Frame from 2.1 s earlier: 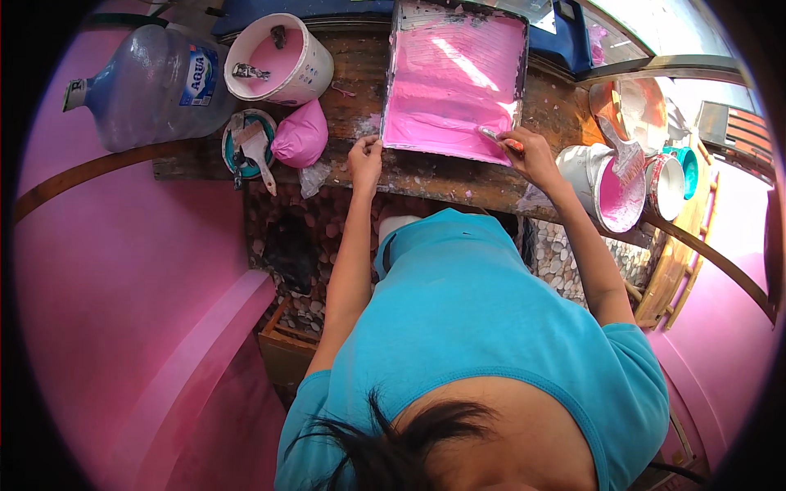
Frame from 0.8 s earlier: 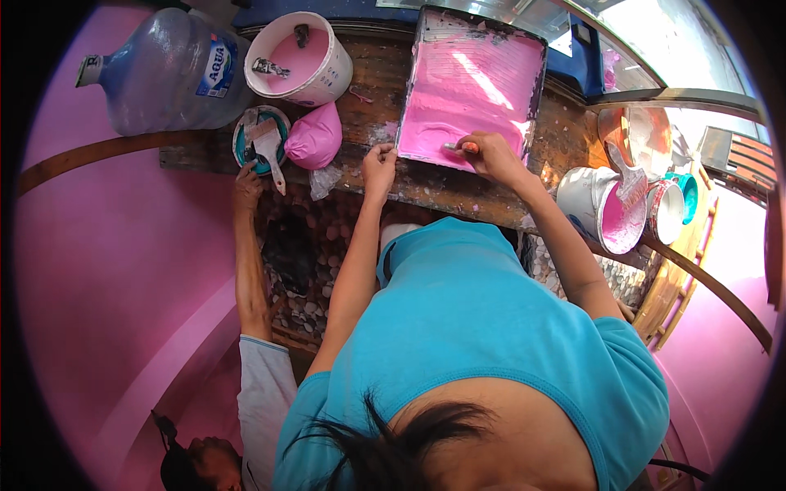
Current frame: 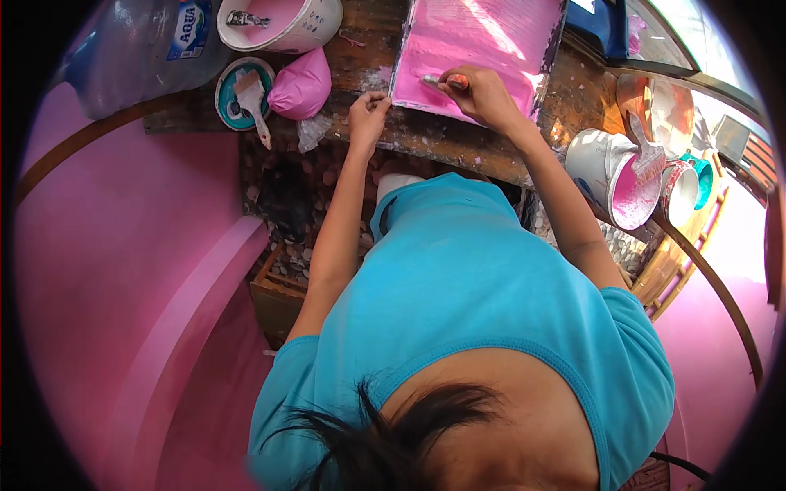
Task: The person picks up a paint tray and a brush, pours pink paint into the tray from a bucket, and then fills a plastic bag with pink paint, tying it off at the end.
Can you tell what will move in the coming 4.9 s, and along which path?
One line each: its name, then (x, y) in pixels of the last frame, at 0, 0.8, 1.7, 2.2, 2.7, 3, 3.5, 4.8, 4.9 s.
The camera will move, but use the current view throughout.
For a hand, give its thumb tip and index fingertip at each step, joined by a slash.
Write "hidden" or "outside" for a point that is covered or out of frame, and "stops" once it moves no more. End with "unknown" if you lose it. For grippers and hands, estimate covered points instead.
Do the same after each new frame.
orange-handled paintbrush: (442, 83) (454, 100) (427, 86) (517, 103) (518, 105) (476, 99) (480, 99) (441, 65) (440, 63)
right hand: (446, 87)/(449, 79) (463, 107)/(458, 97) (432, 95)/(433, 88) (518, 110)/(521, 103) (518, 109)/(521, 103) (482, 102)/(485, 99) (479, 103)/(481, 97) (437, 68)/(447, 65) (441, 63)/(449, 59)

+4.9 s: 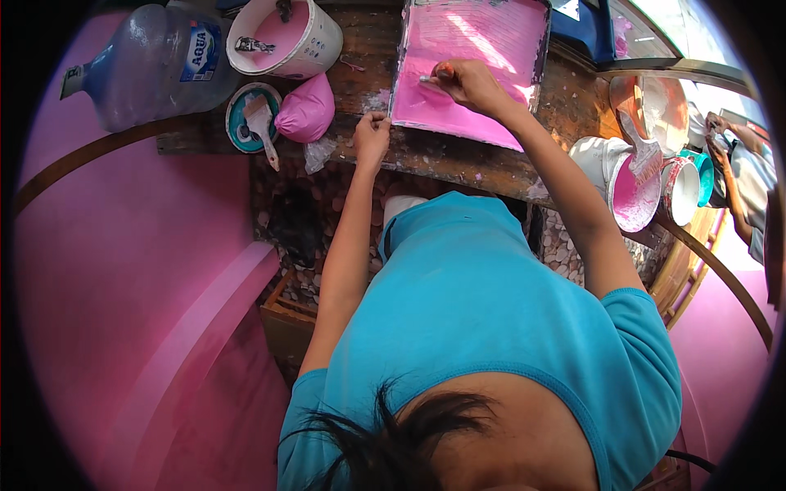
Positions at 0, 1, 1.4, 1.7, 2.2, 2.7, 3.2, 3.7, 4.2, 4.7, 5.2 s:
orange-handled paintbrush: (434, 81) (428, 94) (417, 105) (439, 95) (487, 103) (499, 124) (486, 107) (505, 112) (517, 118) (464, 109) (511, 111)
right hand: (434, 81)/(442, 77) (423, 99)/(436, 90) (421, 110)/(431, 101) (432, 90)/(448, 87) (491, 101)/(495, 98) (504, 130)/(506, 122) (488, 116)/(488, 107) (509, 119)/(510, 112) (519, 120)/(521, 116) (469, 106)/(470, 103) (515, 112)/(516, 111)

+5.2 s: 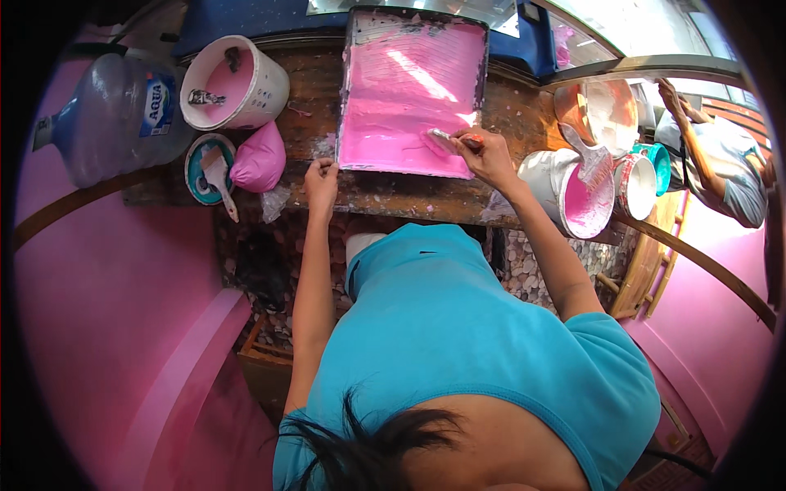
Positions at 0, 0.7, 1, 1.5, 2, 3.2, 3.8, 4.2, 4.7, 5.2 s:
orange-handled paintbrush: (452, 141) (428, 122) (395, 128) (377, 109) (365, 113) (384, 145) (419, 148) (388, 139) (453, 176) (396, 180)
left hand: (335, 163)/(333, 160) (336, 165)/(335, 163) (335, 166)/(334, 163) (335, 164)/(334, 161) (337, 163)/(335, 160) (338, 162)/(336, 159) (337, 161)/(336, 158) (337, 162)/(336, 160) (341, 163)/(341, 161) (266, 212)/(271, 218)
right hand: (455, 141)/(457, 140) (433, 117)/(433, 118) (394, 120)/(395, 120) (372, 101)/(379, 100) (363, 112)/(379, 110) (389, 150)/(389, 143) (421, 146)/(422, 142) (392, 140)/(395, 138) (467, 194)/(451, 176) (363, 92)/(391, 101)

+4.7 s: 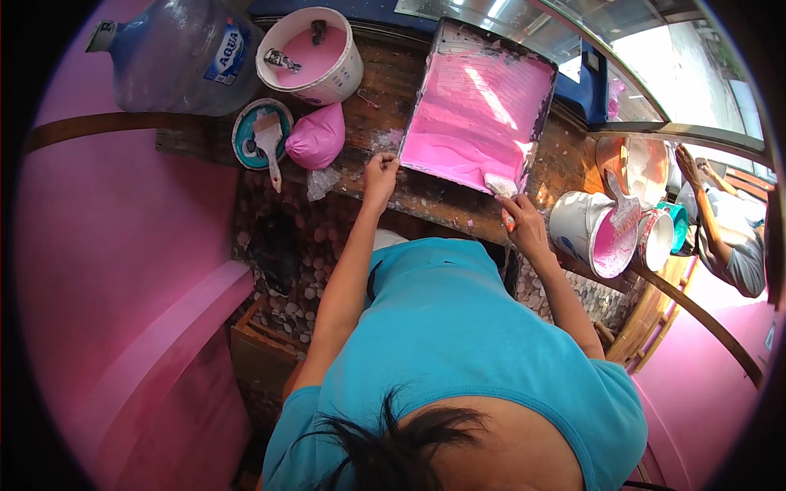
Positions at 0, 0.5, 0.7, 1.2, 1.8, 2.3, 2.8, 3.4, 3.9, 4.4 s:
orange-handled paintbrush: (504, 196) (469, 186) stops
left hand: (397, 160)/(397, 158) (315, 189)/(318, 196) (278, 197)/(279, 204) (264, 222)/(267, 227) (262, 200)/(265, 206) (264, 198)/(266, 203) (264, 204)/(265, 211) (243, 195)/(255, 193) (204, 181)/(225, 156) (199, 175)/(247, 152)
right hand: (510, 216)/(501, 196) (459, 99)/(479, 114) (312, 52)/(321, 61) (313, 64)/(322, 72) (320, 47)/(322, 63) (455, 132)/(446, 139) (457, 135)/(462, 133) (296, 69)/(299, 56) (226, 202)/(222, 167) (231, 206)/(227, 168)

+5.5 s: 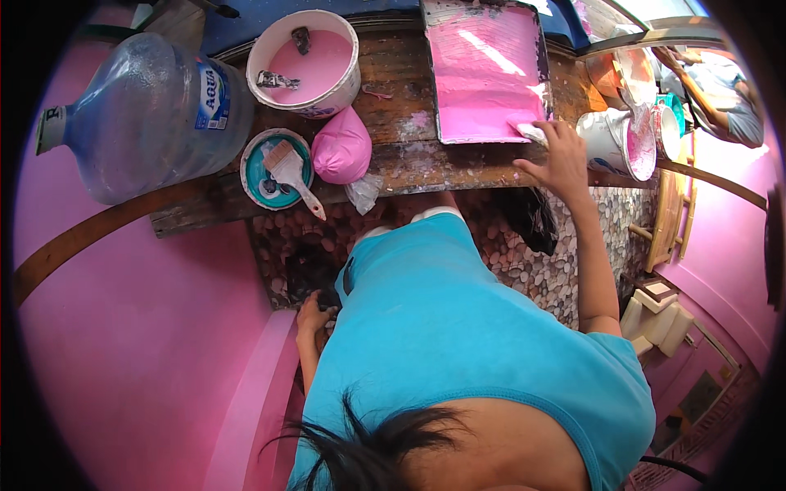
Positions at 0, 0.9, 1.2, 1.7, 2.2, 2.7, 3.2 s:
orange-handled paintbrush: (536, 135) (517, 123) (495, 111) (517, 114) (504, 117) (546, 122) (545, 115)
left hand: (335, 311)/(318, 289) (337, 312)/(332, 299) stops
right hand: (521, 160)/(538, 122) (518, 120)/(519, 120) (497, 113)/(499, 110) (518, 116)/(519, 114) (507, 114)/(504, 118) (546, 124)/(548, 121) (544, 114)/(547, 114)

